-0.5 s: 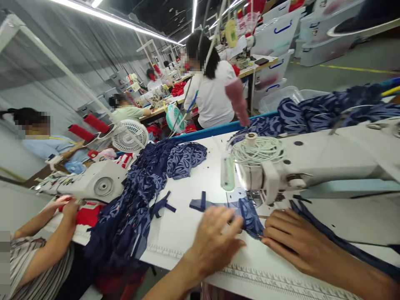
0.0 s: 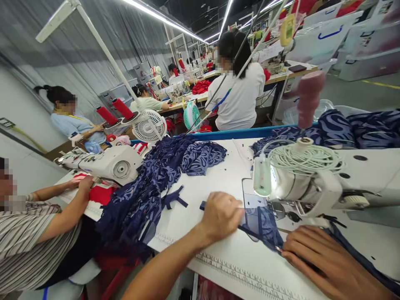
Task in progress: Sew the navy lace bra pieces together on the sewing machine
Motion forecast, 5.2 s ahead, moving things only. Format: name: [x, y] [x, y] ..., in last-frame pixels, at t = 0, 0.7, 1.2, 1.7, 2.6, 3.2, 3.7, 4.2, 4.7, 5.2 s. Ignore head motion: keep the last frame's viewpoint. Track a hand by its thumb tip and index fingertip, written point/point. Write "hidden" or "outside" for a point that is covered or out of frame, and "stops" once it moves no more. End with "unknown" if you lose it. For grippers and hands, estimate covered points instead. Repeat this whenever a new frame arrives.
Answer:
navy lace and mesh bra band: [281, 248] [286, 248] [344, 244] [344, 244] [351, 237] [327, 238] [325, 235] [306, 273] [304, 259] [307, 257]
pair of navy lace bra cups: hidden [173, 154] [244, 236] [221, 237] [213, 240] [213, 241] [212, 241] [218, 235] [219, 230] [219, 227]
left hand: [240, 207]/[239, 203] [172, 135]/[174, 139] [190, 193]/[193, 201] [194, 241]/[203, 234] [265, 212]/[265, 217] [265, 220]/[262, 222] [264, 220]/[260, 218] [284, 250]/[283, 226] [281, 234]/[282, 217] [280, 231]/[282, 215]
right hand: [286, 256]/[287, 256] [297, 251]/[284, 246] [281, 268]/[264, 252] outside/[348, 277] [306, 251]/[280, 239] [297, 252]/[278, 242] [307, 248]/[281, 235] [308, 234]/[281, 222] [314, 234]/[315, 253] [317, 229]/[299, 221]

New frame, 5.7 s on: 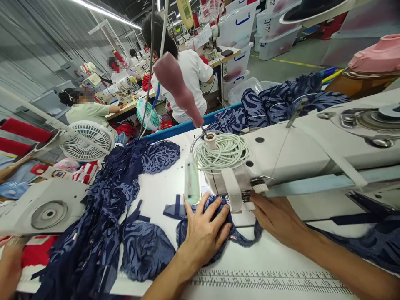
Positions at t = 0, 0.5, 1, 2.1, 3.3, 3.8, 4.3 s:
navy lace and mesh bra band: [253, 240] [251, 234] [270, 205] [267, 204] [267, 222] [240, 228] [242, 229]
pair of navy lace bra cups: [177, 244] [177, 242] [177, 245] [179, 238] [179, 233] [181, 231] [188, 231]
left hand: [229, 223]/[230, 207] [224, 215]/[227, 200] [212, 237]/[220, 230] [223, 223]/[230, 216] [210, 212]/[223, 205] [212, 212]/[224, 209] [220, 213]/[228, 209]
right hand: [254, 200]/[238, 188] [252, 203]/[238, 200] [248, 235]/[235, 229] [244, 235]/[235, 230] unknown

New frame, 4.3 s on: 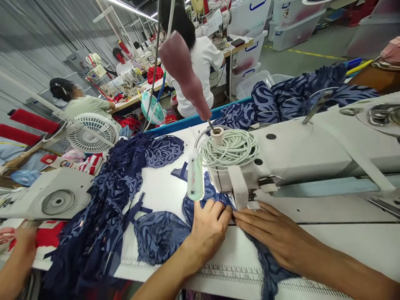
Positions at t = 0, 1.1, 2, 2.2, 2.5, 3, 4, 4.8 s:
navy lace and mesh bra band: [244, 227] [237, 228] [235, 228] [235, 227] [236, 229] [230, 228] [224, 236] [228, 220]
pair of navy lace bra cups: [189, 225] [192, 216] [190, 207] [190, 206] [191, 207] [190, 205] [192, 205] [190, 202]
left hand: [222, 210]/[230, 206] [218, 204]/[228, 196] [219, 210]/[227, 208] [219, 211]/[228, 207] [222, 212]/[231, 207] [218, 205]/[227, 200] [222, 206]/[229, 200] [222, 209]/[229, 205]
right hand: [265, 231]/[233, 220] [257, 229]/[233, 219] [251, 247]/[232, 230] [249, 250]/[232, 231] [249, 250]/[232, 233] [255, 232]/[229, 221] [247, 229]/[231, 222] [244, 236]/[230, 223]

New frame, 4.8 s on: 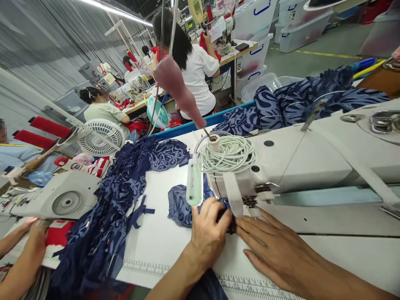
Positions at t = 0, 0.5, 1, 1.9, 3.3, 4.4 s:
navy lace and mesh bra band: [229, 227] [217, 225] [229, 217] [228, 214] [217, 213] [215, 206]
left hand: [223, 216]/[230, 211] [220, 208]/[227, 203] [219, 223]/[224, 220] [221, 212]/[226, 211] [219, 206]/[225, 205] [222, 204]/[225, 205]
right hand: [245, 245]/[232, 230] [246, 237]/[232, 221] [253, 215]/[235, 214] [251, 217]/[243, 216] [243, 220]/[234, 218] [245, 215]/[235, 214]

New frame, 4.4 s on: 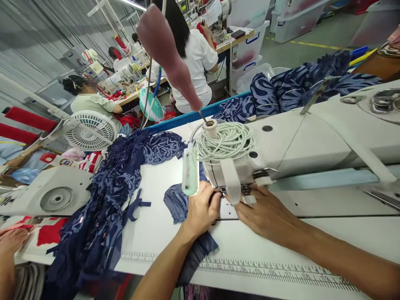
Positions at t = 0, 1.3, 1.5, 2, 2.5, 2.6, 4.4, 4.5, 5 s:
navy lace and mesh bra band: [211, 196] [214, 191] [214, 190] [215, 190] [214, 188] [214, 188] [213, 195] [212, 192] [206, 188]
pair of navy lace bra cups: [188, 196] [188, 192] [187, 191] [187, 192] [187, 191] [187, 191] [186, 193] [187, 190] [184, 188]
left hand: [218, 193]/[220, 195] [218, 194]/[222, 195] [218, 195]/[221, 195] [219, 195]/[223, 195] [218, 195]/[222, 196] [218, 195]/[222, 196] [216, 201]/[222, 194] [216, 199]/[222, 194] [209, 194]/[219, 190]

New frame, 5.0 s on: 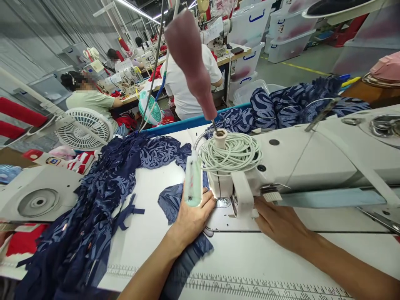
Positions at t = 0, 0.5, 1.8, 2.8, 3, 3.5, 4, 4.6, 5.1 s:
navy lace and mesh bra band: [204, 196] [204, 188] [191, 243] [213, 252] [215, 250] [215, 249] [217, 247] stops
pair of navy lace bra cups: [181, 195] [182, 194] [172, 249] [188, 243] [188, 242] [188, 240] [188, 237] stops
small thread snips: hidden hidden hidden hidden [273, 228] [228, 252] [229, 254] [231, 257] [230, 260]
left hand: [207, 203]/[217, 199] [209, 203]/[214, 202] [180, 252]/[178, 252] [208, 242]/[206, 240] [211, 245]/[210, 242] [212, 246]/[212, 242] [211, 243]/[214, 243] [214, 245]/[216, 246] [212, 246]/[218, 251]

